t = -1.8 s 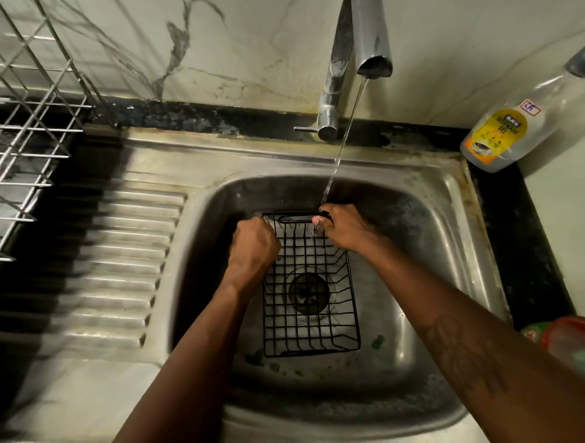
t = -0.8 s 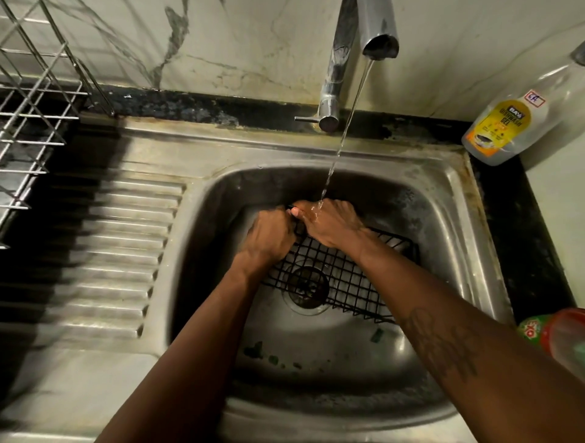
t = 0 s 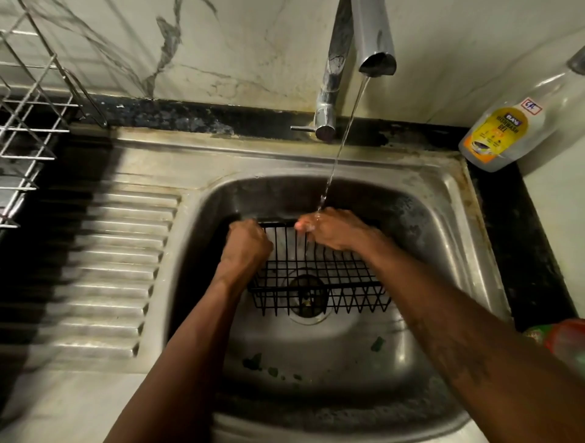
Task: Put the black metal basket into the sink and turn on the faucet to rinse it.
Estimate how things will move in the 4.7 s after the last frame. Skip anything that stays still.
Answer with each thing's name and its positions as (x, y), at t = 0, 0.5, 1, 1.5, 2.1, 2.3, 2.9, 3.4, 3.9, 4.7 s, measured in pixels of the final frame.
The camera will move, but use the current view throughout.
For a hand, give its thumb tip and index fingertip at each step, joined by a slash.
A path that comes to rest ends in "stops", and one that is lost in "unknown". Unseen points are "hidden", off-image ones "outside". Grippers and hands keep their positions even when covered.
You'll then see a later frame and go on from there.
black wire basket: (320, 267) (336, 273) (318, 265) (310, 268) (305, 263) (313, 266) (342, 270) (347, 269) (337, 270) (310, 268)
left hand: (262, 242)/(263, 244) (271, 236)/(272, 240) (255, 235)/(253, 237) (247, 239)/(244, 239) (252, 235)/(246, 241) (250, 237)/(248, 240) (282, 240)/(279, 253) (285, 246)/(286, 249) (283, 249)/(283, 251) (252, 244)/(260, 249)
right hand: (305, 226)/(297, 232) (285, 233)/(275, 230) (319, 224)/(318, 224) (323, 224)/(321, 229) (282, 226)/(275, 226) (337, 222)/(329, 226) (289, 252)/(282, 249) (295, 260)/(289, 251) (306, 245)/(301, 240) (304, 250)/(301, 248)

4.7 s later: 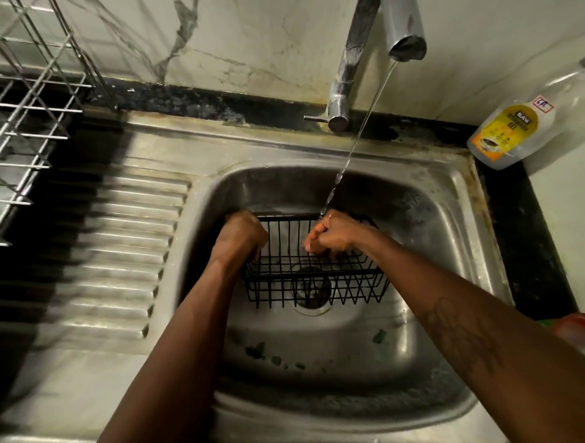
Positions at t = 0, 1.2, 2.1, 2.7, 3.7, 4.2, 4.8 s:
black wire basket: (315, 259) (317, 261) (330, 266) (335, 270) (355, 269) (349, 266) (316, 271)
left hand: (259, 234)/(266, 238) (261, 232)/(260, 236) (273, 233)/(271, 236) (275, 242)/(275, 245) (296, 242)/(297, 243) (286, 242)/(289, 240) (285, 243)/(279, 236)
right hand: (310, 242)/(306, 240) (320, 225)/(314, 225) (303, 255)/(298, 248) (309, 238)/(301, 230) (295, 250)/(297, 243) (301, 218)/(301, 207) (291, 231)/(289, 229)

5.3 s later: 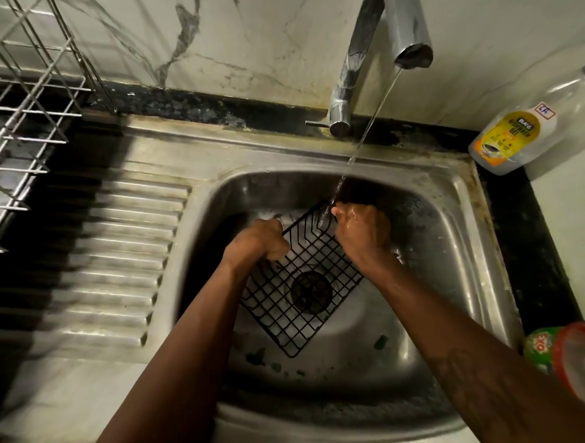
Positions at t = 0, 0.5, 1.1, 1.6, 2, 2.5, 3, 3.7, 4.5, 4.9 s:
black wire basket: (304, 276) (337, 297) (354, 289) (349, 303) (332, 297) (336, 301) (332, 285) (332, 292) (333, 291) (335, 301)
left hand: (273, 248)/(277, 241) (307, 231)/(299, 233) (304, 241)/(308, 251) (296, 256)/(299, 258) (281, 246)/(282, 250) (288, 247)/(290, 251) (286, 233)/(286, 240) (291, 237)/(289, 244) (295, 238)/(290, 242) (302, 242)/(300, 245)
right hand: (336, 207)/(337, 212) (319, 224)/(311, 220) (304, 219)/(297, 218) (312, 233)/(308, 235) (333, 228)/(337, 233) (324, 235)/(327, 229) (323, 222)/(312, 214) (298, 227)/(302, 221) (306, 230)/(304, 216) (310, 237)/(314, 223)

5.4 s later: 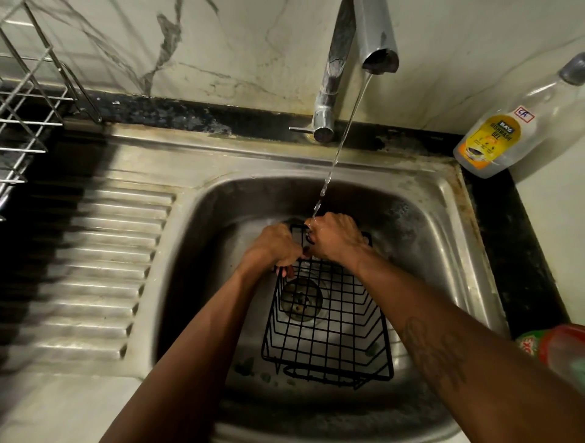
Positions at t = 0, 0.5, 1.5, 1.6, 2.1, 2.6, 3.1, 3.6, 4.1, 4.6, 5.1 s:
black wire basket: (329, 308) (318, 297) (309, 295) (306, 293) (306, 297) (310, 288) (326, 301) (320, 291) (315, 297) (336, 284) (329, 277)
left hand: (300, 251)/(292, 244) (287, 241)/(279, 244) (269, 241)/(264, 244) (267, 239)/(261, 242) (258, 254)/(261, 257) (264, 237)/(259, 243) (276, 255)/(277, 260) (271, 251)/(273, 259) (276, 250)/(264, 258) (283, 240)/(280, 241) (261, 248)/(264, 253)
right hand: (302, 253)/(314, 238) (292, 244)/(314, 226) (297, 239)/(305, 225) (302, 246)/(312, 226) (309, 246)/(310, 233) (313, 216)/(319, 210) (299, 269)/(299, 247) (319, 253)/(320, 238) (336, 234)/(336, 202) (295, 224)/(299, 221) (337, 234)/(334, 241)

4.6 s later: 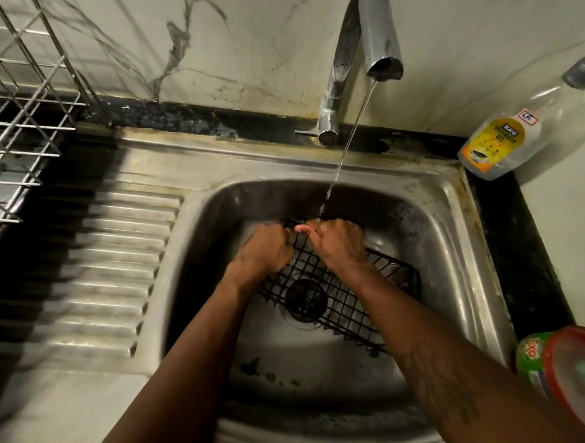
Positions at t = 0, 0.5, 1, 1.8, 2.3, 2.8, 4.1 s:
black wire basket: (340, 285) (334, 278) (325, 276) (329, 281) (324, 284) (330, 285) (319, 275)
left hand: (288, 242)/(285, 242) (266, 249)/(269, 254) (250, 244)/(256, 252) (270, 247)/(267, 250) (256, 265)/(255, 271) (252, 269)/(249, 271) (261, 243)/(261, 244)
right hand: (300, 226)/(304, 222) (341, 235)/(339, 243) (328, 234)/(323, 239) (298, 240)/(291, 240) (332, 245)/(325, 252) (336, 245)/(331, 250) (298, 236)/(295, 234)

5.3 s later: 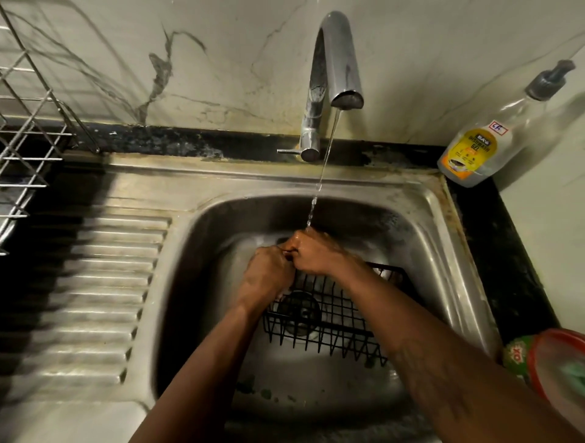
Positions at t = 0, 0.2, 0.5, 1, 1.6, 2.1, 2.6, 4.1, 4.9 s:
black wire basket: (338, 304) (325, 291) (310, 286) (321, 290) (333, 294) (334, 299) (318, 287) (299, 278) (304, 288)
right hand: (285, 254)/(279, 255) (304, 249)/(301, 248) (324, 250)/(314, 241) (276, 259)/(271, 254) (288, 259)/(293, 261) (291, 250)/(291, 268) (294, 252)/(301, 264) (297, 242)/(304, 251) (301, 252)/(307, 261)

